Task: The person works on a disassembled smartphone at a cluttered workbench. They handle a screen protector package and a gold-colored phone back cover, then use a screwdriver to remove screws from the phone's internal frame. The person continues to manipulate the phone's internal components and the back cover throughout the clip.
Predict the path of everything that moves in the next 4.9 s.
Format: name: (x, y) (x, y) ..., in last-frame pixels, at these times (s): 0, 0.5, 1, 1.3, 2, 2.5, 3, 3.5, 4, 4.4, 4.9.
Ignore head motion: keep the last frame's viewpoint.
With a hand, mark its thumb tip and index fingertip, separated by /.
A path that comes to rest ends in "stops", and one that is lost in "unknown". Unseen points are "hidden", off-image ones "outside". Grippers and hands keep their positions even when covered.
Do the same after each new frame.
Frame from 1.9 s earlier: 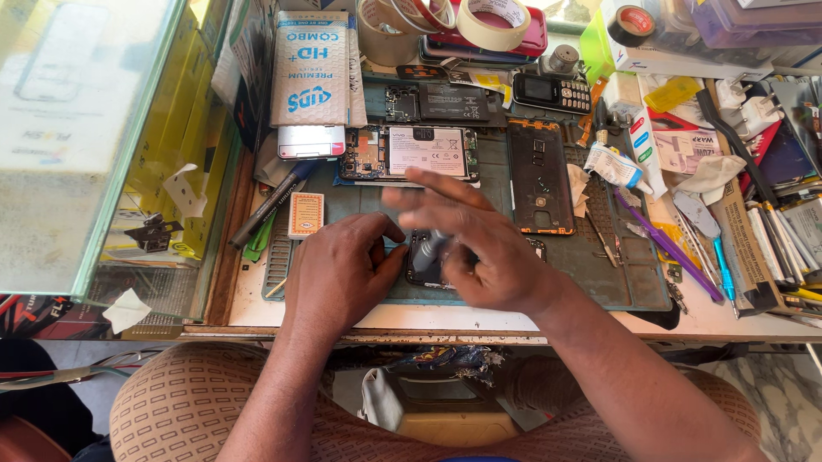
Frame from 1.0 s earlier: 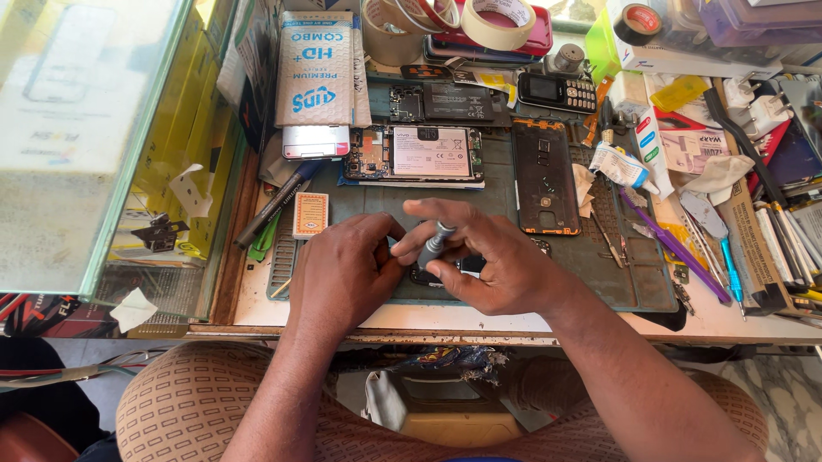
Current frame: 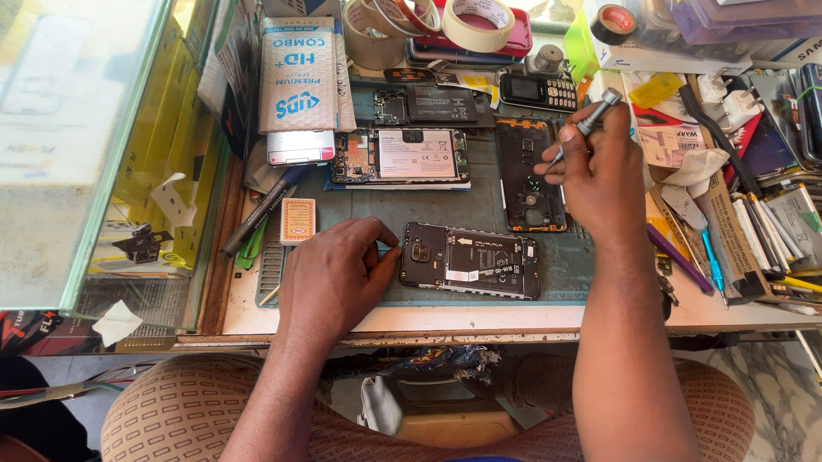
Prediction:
grey precision screwdriver: (584, 124) (454, 230) (454, 223) (455, 224) (456, 236) (453, 234) (464, 224) (461, 225) (459, 226) stops
right hand: (565, 127)/(578, 120) (440, 255)/(435, 195) (438, 250)/(436, 198) (437, 253)/(440, 202) (440, 261)/(438, 221) (463, 239)/(438, 212) (458, 237)/(431, 193) (456, 246)/(424, 196) (456, 246)/(426, 199) (469, 241)/(423, 203) (466, 243)/(425, 208)

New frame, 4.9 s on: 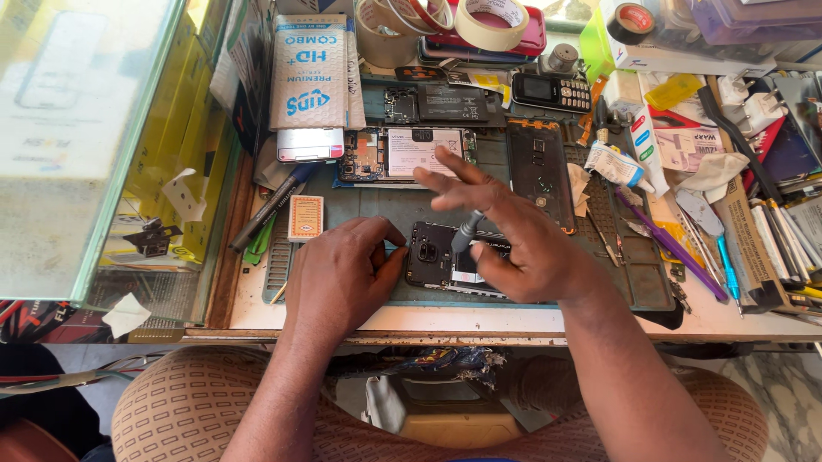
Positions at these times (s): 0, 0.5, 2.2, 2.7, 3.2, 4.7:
grey precision screwdriver: (466, 231) (469, 225) (587, 151) hidden hidden (474, 247)
left hand: (397, 255)/(391, 245) (397, 256)/(390, 246) (402, 256)/(392, 245) (409, 240)/(401, 231) (404, 248)/(387, 234) (412, 253)/(401, 245)
right hand: (475, 243)/(435, 207) (452, 255)/(452, 165) (591, 134)/(604, 124) unknown

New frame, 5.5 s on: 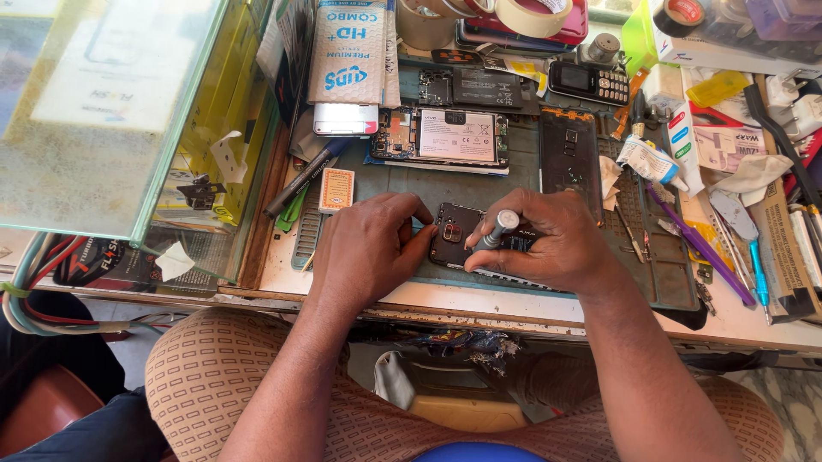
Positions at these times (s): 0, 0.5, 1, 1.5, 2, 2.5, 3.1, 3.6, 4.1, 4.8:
grey precision screwdriver: (496, 232) (494, 239) (489, 243) (492, 243) (489, 244) (485, 243) (488, 243) (492, 245) (488, 230) (661, 128)
right hand: (472, 267)/(491, 231) (485, 263)/(479, 213) (484, 270)/(476, 202) (502, 255)/(474, 224) (506, 258)/(477, 221) (488, 258)/(466, 222) (512, 243)/(468, 222) (507, 248)/(476, 229) (488, 251)/(470, 190) (636, 124)/(657, 113)

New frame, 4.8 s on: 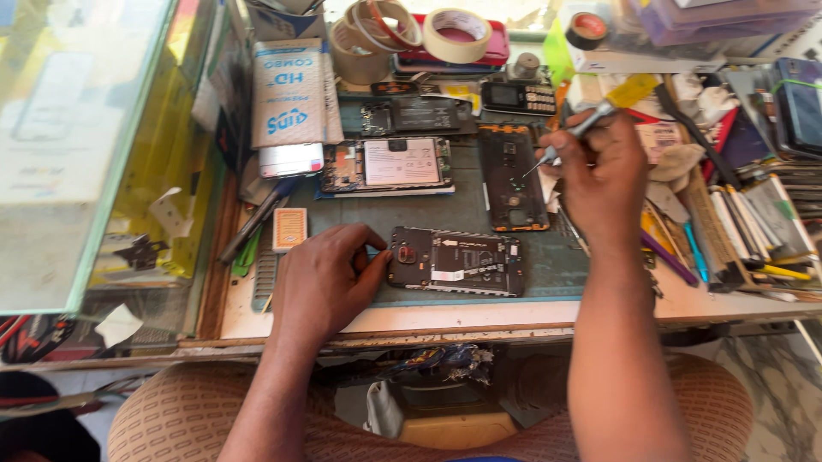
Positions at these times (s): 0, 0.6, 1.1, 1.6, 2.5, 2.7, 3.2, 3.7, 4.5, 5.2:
grey precision screwdriver: (574, 133) (575, 136) (649, 107) (711, 145) outside outside outside outside outside (588, 160)
left hand: (383, 256)/(373, 250) (385, 256)/(373, 253) (385, 257)/(375, 252) (394, 259)/(384, 254) (399, 262)/(390, 255) (398, 261)/(389, 255) (397, 261)/(389, 256) (395, 261)/(388, 254) (399, 260)/(389, 255) (393, 257)/(381, 253)
right hand: (552, 133)/(568, 120) (564, 129)/(572, 129) (641, 112)/(660, 85) unknown

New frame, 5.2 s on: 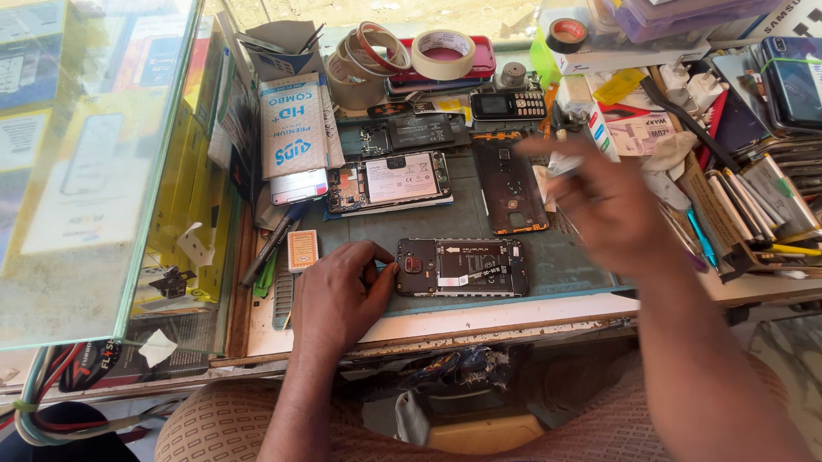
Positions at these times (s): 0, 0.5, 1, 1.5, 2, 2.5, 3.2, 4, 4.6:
grey precision screwdriver: (563, 164) (432, 222) (417, 238) (417, 239) (413, 227) (421, 222) (490, 138) (554, 114) (543, 121)
black plastic motherboard cover: (415, 267) (415, 267) (411, 273) (412, 274) (414, 270) (412, 269) (450, 190) (505, 143) (499, 146)
left hand: (392, 269)/(381, 267) (396, 282)/(382, 266) (414, 307)/(384, 266) (415, 307)/(385, 264) (415, 305)/(385, 265) (413, 306)/(385, 266) (403, 276)/(387, 247) (391, 272)/(391, 256) (391, 271)/(390, 257)
right hand: (559, 184)/(549, 152) (425, 238)/(405, 229) (416, 252)/(391, 240) (414, 251)/(394, 243) (404, 240)/(398, 236) (402, 249)/(396, 234) (460, 163)/(463, 154) (523, 123)/(525, 118) (517, 135)/(523, 132)

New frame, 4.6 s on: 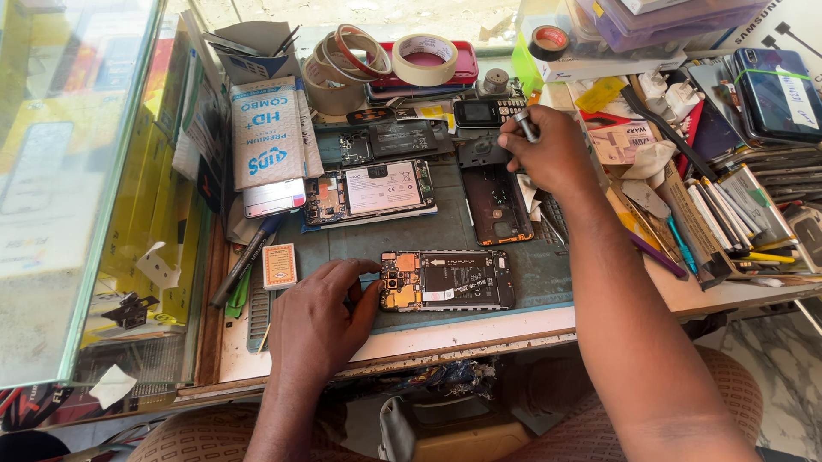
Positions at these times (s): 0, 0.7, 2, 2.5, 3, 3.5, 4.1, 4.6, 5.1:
grey precision screwdriver: (528, 126) (502, 132) (436, 251) (444, 238) (442, 247) (430, 255) (426, 257) (441, 249) (513, 236)
right hand: (501, 140)/(507, 137) (476, 133)/(483, 127) (423, 276)/(432, 266) (426, 260)/(438, 258) (420, 277)/(436, 262) (412, 290)/(435, 275) (414, 292)/(431, 280) (418, 272)/(430, 264) (499, 250)/(494, 227)

